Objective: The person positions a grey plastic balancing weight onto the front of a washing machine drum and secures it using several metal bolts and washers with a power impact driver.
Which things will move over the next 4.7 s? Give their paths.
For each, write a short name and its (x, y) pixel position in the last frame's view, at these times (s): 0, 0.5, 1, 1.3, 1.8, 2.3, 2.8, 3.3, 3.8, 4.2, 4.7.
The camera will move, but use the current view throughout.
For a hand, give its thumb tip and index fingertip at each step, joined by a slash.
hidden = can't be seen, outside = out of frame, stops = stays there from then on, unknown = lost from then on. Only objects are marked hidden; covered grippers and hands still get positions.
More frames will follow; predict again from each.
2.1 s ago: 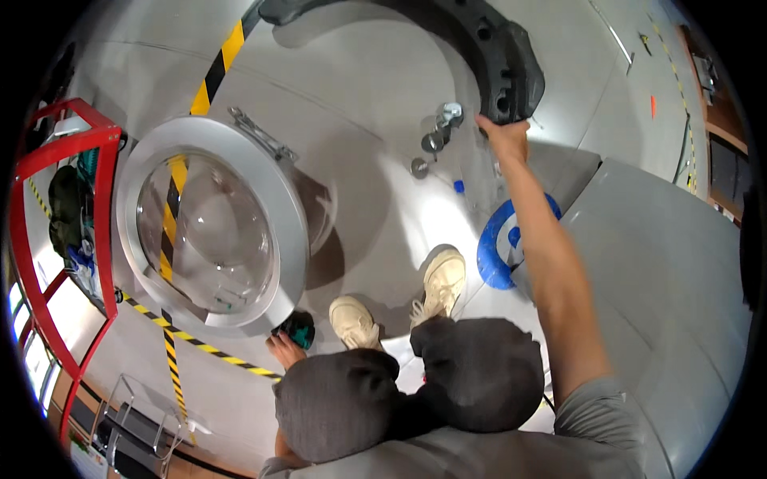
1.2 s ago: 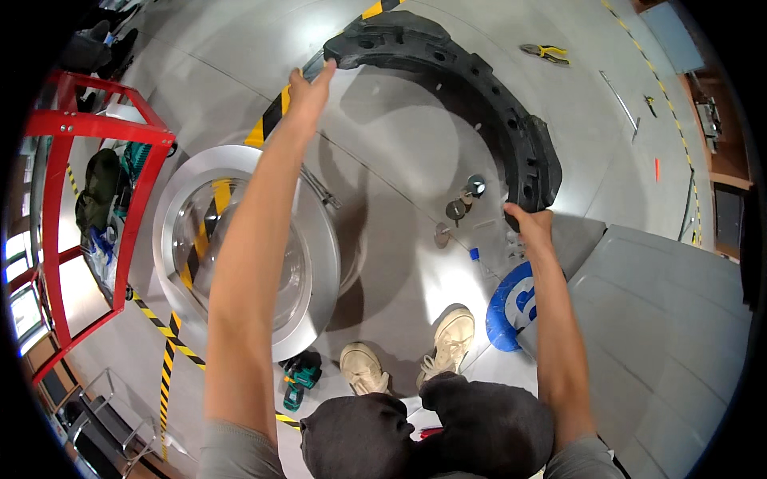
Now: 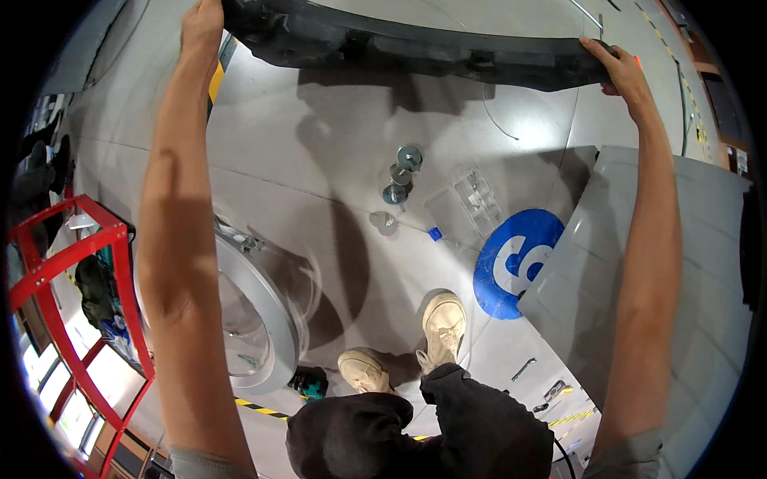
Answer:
dark grey curved balancing weight: (413, 51) (407, 49) (393, 236) (385, 453) hidden hidden hidden outside outside outside (564, 437)
left hand: outside/(218, 2) outside (114, 224)/(143, 201) (93, 426)/(117, 429) unknown
right hand: (585, 42)/(595, 62) (616, 68)/(593, 52) (675, 244)/(656, 222) (699, 364)/(671, 375) unknown

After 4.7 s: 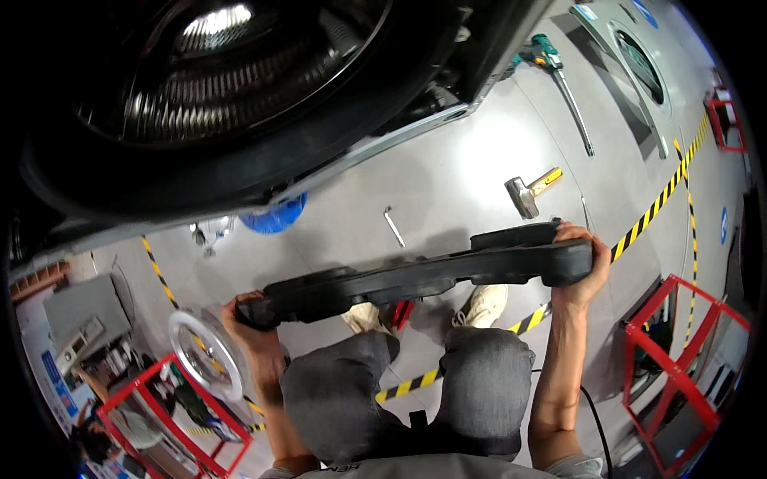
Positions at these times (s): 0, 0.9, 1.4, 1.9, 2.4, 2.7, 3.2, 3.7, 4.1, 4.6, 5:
dark grey curved balancing weight: (413, 277) (427, 244) (426, 244) (420, 242) (421, 246) (414, 250) (402, 246) (399, 256) (364, 243) (336, 230) (357, 226)
left hand: (231, 305)/(247, 302) (242, 265)/(256, 261) (248, 278)/(268, 270) (249, 279)/(289, 267) (252, 261)/(287, 255) (259, 256)/(290, 239) (278, 240)/(287, 225) (274, 238)/(287, 221) (223, 227)/(237, 208) (190, 206)/(204, 186) (176, 216)/(188, 195)
right hand: (598, 238)/(566, 240) (563, 210)/(538, 208) (570, 230)/(543, 228) (568, 227)/(543, 227) (550, 220)/(525, 208) (540, 214)/(518, 206) (546, 208)/(526, 199) (550, 200)/(532, 190) (550, 170)/(528, 160) (570, 146)/(540, 130) (549, 121)/(520, 113)

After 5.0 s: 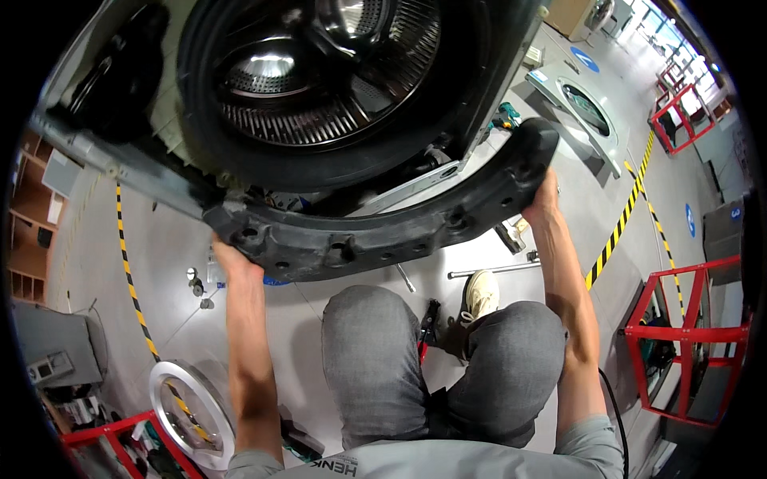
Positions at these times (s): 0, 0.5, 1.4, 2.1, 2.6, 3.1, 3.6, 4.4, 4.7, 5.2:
dark grey curved balancing weight: (389, 239) (397, 205) (372, 209) (375, 218) (380, 210) (375, 219) (378, 246) (409, 248) stops
left hand: (205, 223)/(221, 208) (206, 222)/(215, 208) (207, 233)/(216, 223) (222, 239)/(241, 218) (218, 229)/(228, 216) (221, 238)/(231, 223) (229, 242)/(242, 229) (263, 229)/(275, 226) (265, 223)/(276, 222) (259, 231)/(275, 236)
right hand: (520, 152)/(499, 151) (488, 117)/(467, 119) (490, 114)/(474, 114) (496, 116)/(483, 112) (496, 115)/(481, 114) (495, 117)/(479, 117) (509, 175)/(493, 177) (509, 218)/(495, 216) (508, 222)/(495, 218) (507, 227)/(491, 223)

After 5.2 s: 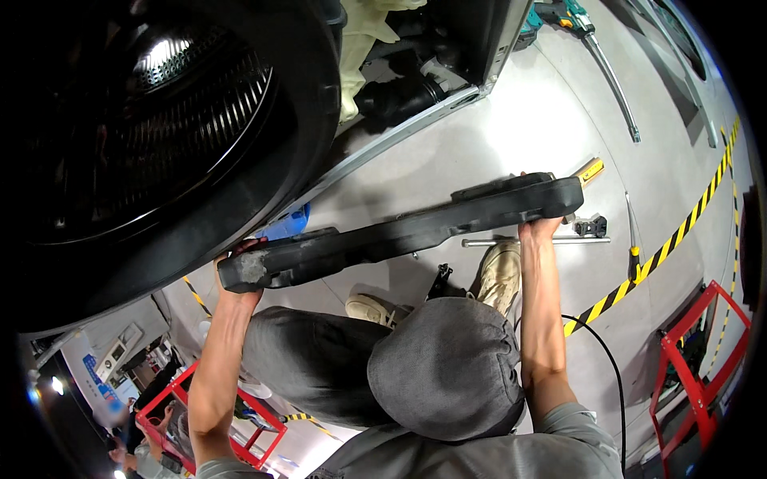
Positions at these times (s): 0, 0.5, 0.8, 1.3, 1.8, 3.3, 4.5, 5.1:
dark grey curved balancing weight: (401, 235) (400, 240) (385, 247) (392, 251) (399, 235) (313, 309) (299, 314) (288, 319)
left hand: (225, 236)/(243, 233) (248, 247)/(259, 249) (253, 257)/(266, 254) (264, 270)/(281, 255) (299, 253)/(297, 241) (244, 298)/(257, 289) (243, 302)/(248, 308) (198, 262)/(194, 263)
right hand: (564, 185)/(543, 173) (562, 189)/(543, 175) (562, 182)/(542, 169) (579, 169)/(550, 157) (566, 140)/(540, 132) (349, 196)/(369, 202) (327, 251)/(359, 246) (435, 145)/(444, 159)

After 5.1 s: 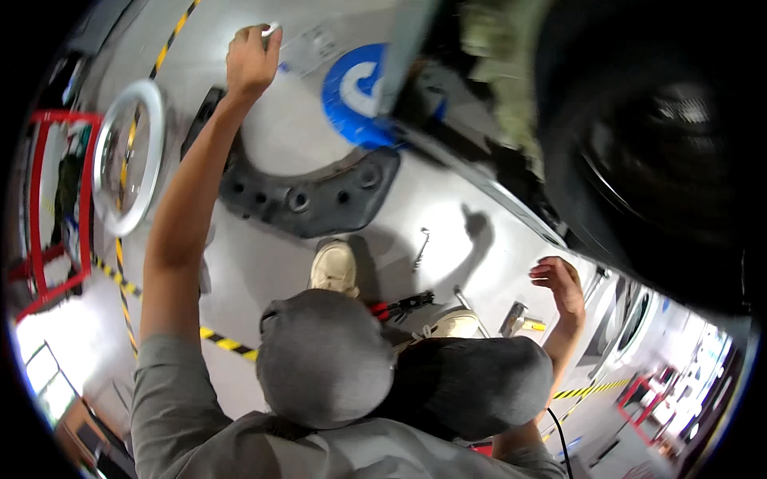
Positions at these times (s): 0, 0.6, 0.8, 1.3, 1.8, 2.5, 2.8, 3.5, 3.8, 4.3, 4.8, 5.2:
right hand: (559, 261)/(542, 264) (693, 340)/(691, 327) (712, 360)/(710, 349) unknown

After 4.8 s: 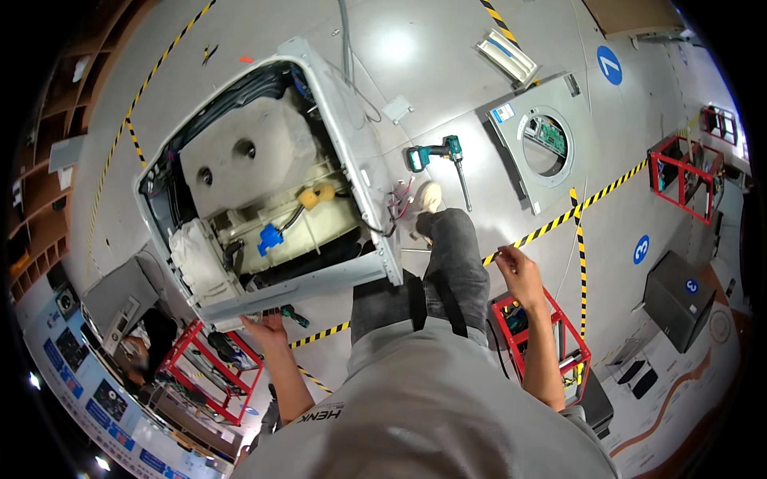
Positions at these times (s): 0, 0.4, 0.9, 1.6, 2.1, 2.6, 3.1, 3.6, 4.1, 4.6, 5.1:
left hand: (239, 314)/(251, 300) (255, 308)/(270, 300) (271, 310)/(284, 305) (288, 344)/(303, 358) (283, 338)/(306, 348) (285, 341)/(302, 351) (290, 339)/(304, 352) (292, 321)/(309, 341) (290, 293)/(301, 316) (319, 289)/(321, 300) (434, 267)/(441, 275)
right hand: (500, 261)/(503, 251) (520, 259)/(520, 255) (565, 240)/(562, 243) (566, 128)/(566, 136) (558, 59)/(562, 67) (550, 47)/(555, 56) (539, 43)/(543, 51) (521, 30)/(524, 39) (476, 28)/(479, 35) (363, 65)/(360, 67) (346, 80)/(310, 85)

